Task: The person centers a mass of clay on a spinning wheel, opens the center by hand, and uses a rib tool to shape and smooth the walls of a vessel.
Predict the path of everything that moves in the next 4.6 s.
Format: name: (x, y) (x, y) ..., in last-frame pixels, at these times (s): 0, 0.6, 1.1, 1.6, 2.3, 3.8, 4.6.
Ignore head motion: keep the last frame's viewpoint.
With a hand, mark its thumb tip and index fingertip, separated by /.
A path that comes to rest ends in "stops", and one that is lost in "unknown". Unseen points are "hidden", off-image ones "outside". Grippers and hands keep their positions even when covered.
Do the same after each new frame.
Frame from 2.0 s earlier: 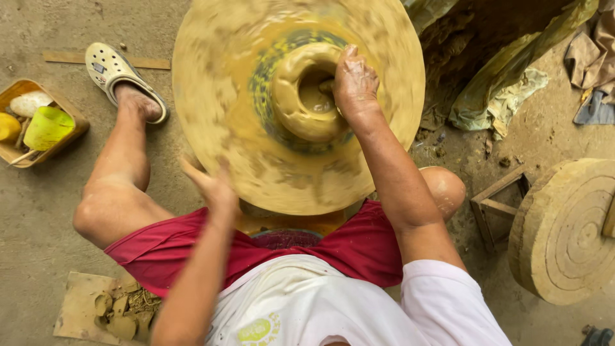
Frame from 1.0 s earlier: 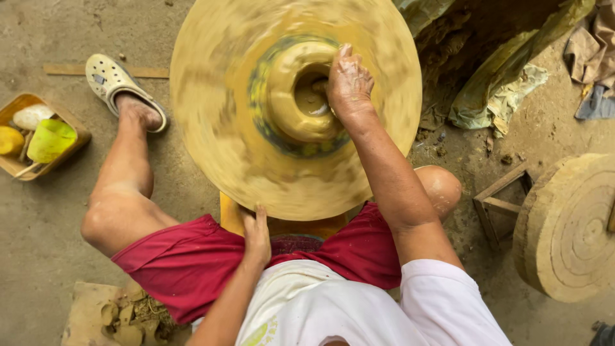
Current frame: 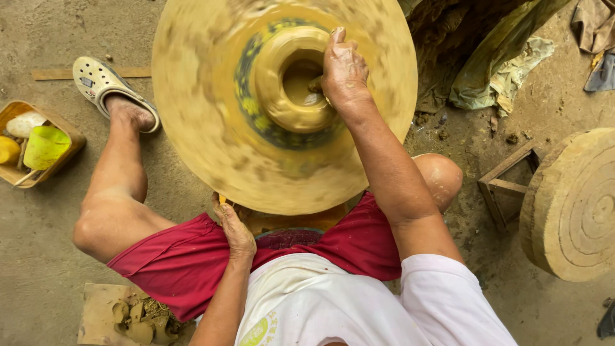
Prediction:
round clay-covered pottery wheel: (285, 85) (288, 85) (284, 83) (284, 81) (282, 77) (287, 65) (309, 70)
wet clay vessel: (299, 80) (301, 84) (303, 83) (297, 76) (297, 79) (320, 75) (320, 75)
left hand: (223, 205)/(215, 191) (174, 149)/(154, 141) (180, 133)/(146, 131) (223, 169)/(187, 179) (166, 126)/(147, 124) (206, 198)/(198, 180) (209, 200)/(199, 180)
right hand: (324, 77)/(342, 37) (317, 85)/(340, 38) (312, 85)/(343, 41) (309, 82)/(352, 24) (306, 85)/(340, 34) (515, 105)/(511, 82) (376, 214)/(377, 210)

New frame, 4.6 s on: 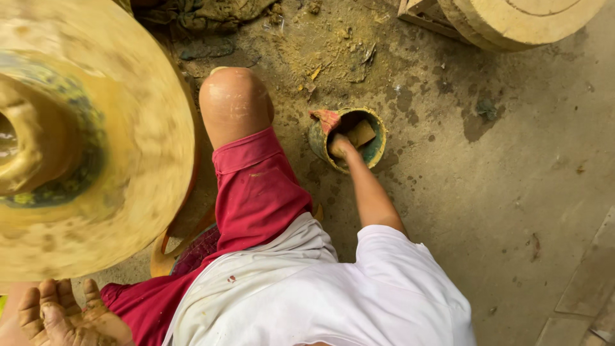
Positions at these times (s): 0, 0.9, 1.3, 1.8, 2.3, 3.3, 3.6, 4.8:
round clay-covered pottery wheel: (29, 130) (37, 132) (34, 128) (29, 131) (29, 134) (16, 139) (14, 132) outside
red cloth strip used as a rib: (327, 119) (327, 119) (327, 119) (327, 119) (327, 119) (348, 100) (363, 135) (340, 136)
left hand: (49, 307)/(31, 298) (42, 307)/(31, 289) (32, 318)/(32, 299) (24, 319)/(22, 298) (22, 310)/(19, 290) (2, 323)/outside (19, 301)/outside (31, 307)/(13, 294)
right hand: (330, 141)/(330, 136) (387, 158)/(365, 145) (335, 154)/(326, 146) (332, 141)/(334, 130) (325, 163)/(339, 146) (334, 102)/(335, 92) (354, 136)/(353, 122) (327, 133)/(331, 132)

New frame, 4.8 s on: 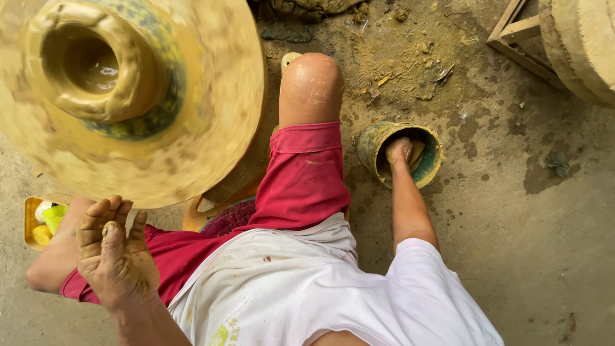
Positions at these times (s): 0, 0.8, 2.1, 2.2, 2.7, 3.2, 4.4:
round clay-covered pottery wheel: (115, 77) (139, 89) (139, 89) (139, 89) (139, 89) (174, 86) (150, 94)
red cloth strip used as a rib: (402, 152) (429, 165) outside (603, 137) (441, 33) outside (149, 12)
left hand: (116, 225)/(105, 209) (324, 174)/(333, 148) outside (608, 137)/outside (134, 100)/(80, 91) (183, 191)/(170, 202) (124, 93)/(75, 63)
right hand: (388, 145)/(393, 145) (419, 164)/(427, 157) (405, 183)/(407, 169) (425, 169)/(452, 150) unknown

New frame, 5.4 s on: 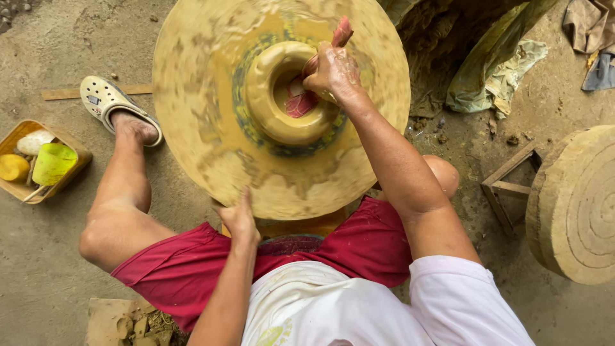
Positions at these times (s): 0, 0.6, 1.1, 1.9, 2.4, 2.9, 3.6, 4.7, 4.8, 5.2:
round clay-covered pottery wheel: (282, 94) (277, 99) (275, 98) (274, 96) (274, 93) (271, 92) (276, 91) (271, 85) stops
wet clay vessel: (291, 93) (292, 97) (291, 94) (284, 90) (288, 90) (287, 85) stops
left hand: (240, 181)/(202, 184) (218, 174)/(189, 171) (180, 146)/(158, 144) (182, 145)/(155, 148) (204, 163)/(177, 169) (237, 188)/(208, 186) (196, 161)/(172, 170) (308, 226)/(311, 221) (309, 227)/(313, 221) (278, 190)/(277, 183)

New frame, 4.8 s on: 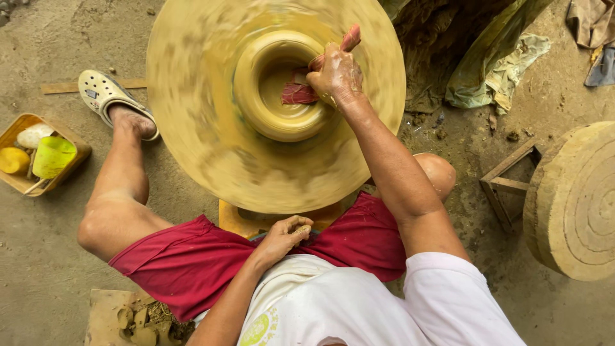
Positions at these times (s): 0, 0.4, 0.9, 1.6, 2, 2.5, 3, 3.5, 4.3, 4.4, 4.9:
red cloth strip used as a rib: (302, 90) (302, 90) (306, 91) (305, 91) (305, 91) (306, 87) (307, 84) (305, 82) stops
left hand: (308, 230)/(312, 224) (278, 194)/(276, 186) (254, 203)/(251, 206) (185, 102)/(176, 89) (273, 214)/(277, 221) (296, 233)/(297, 223) (294, 234)/(292, 223) (291, 228)/(294, 217) (298, 232)/(299, 237) (300, 232)/(302, 231) (157, 88)/(147, 83)
right hand: (313, 74)/(328, 59) (313, 75)/(329, 60) (315, 74)/(327, 61) (316, 76)/(329, 62) (317, 72)/(328, 60) (318, 72)/(331, 59) (321, 69)/(332, 58) stops

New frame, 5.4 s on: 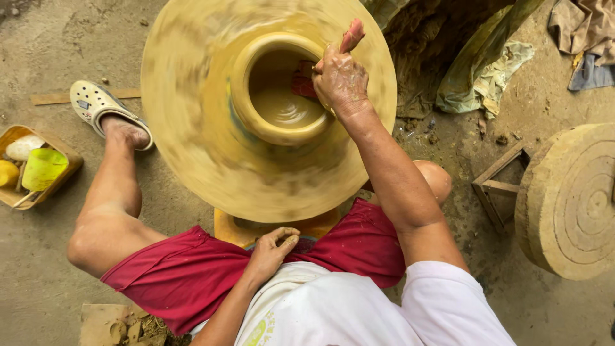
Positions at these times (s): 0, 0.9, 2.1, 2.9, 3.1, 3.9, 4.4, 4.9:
wet clay vessel: (284, 88) (285, 87) (288, 79) (283, 84) (284, 81) stops
red cloth strip used as a rib: (306, 81) (308, 77) (312, 67) (307, 67) (306, 68) (309, 61) stops
left hand: (294, 237)/(295, 233) (295, 238)/(293, 227) (184, 139)/(167, 141) (219, 160)/(219, 139) (147, 107)/(130, 94) (299, 235)/(298, 223) (299, 237)/(296, 223) (207, 142)/(205, 137)
right hand: (322, 66)/(330, 61) (322, 63)/(334, 59) (328, 51)/(338, 52) (325, 53)/(334, 53) (326, 54)/(336, 51) (326, 52)/(338, 48) stops

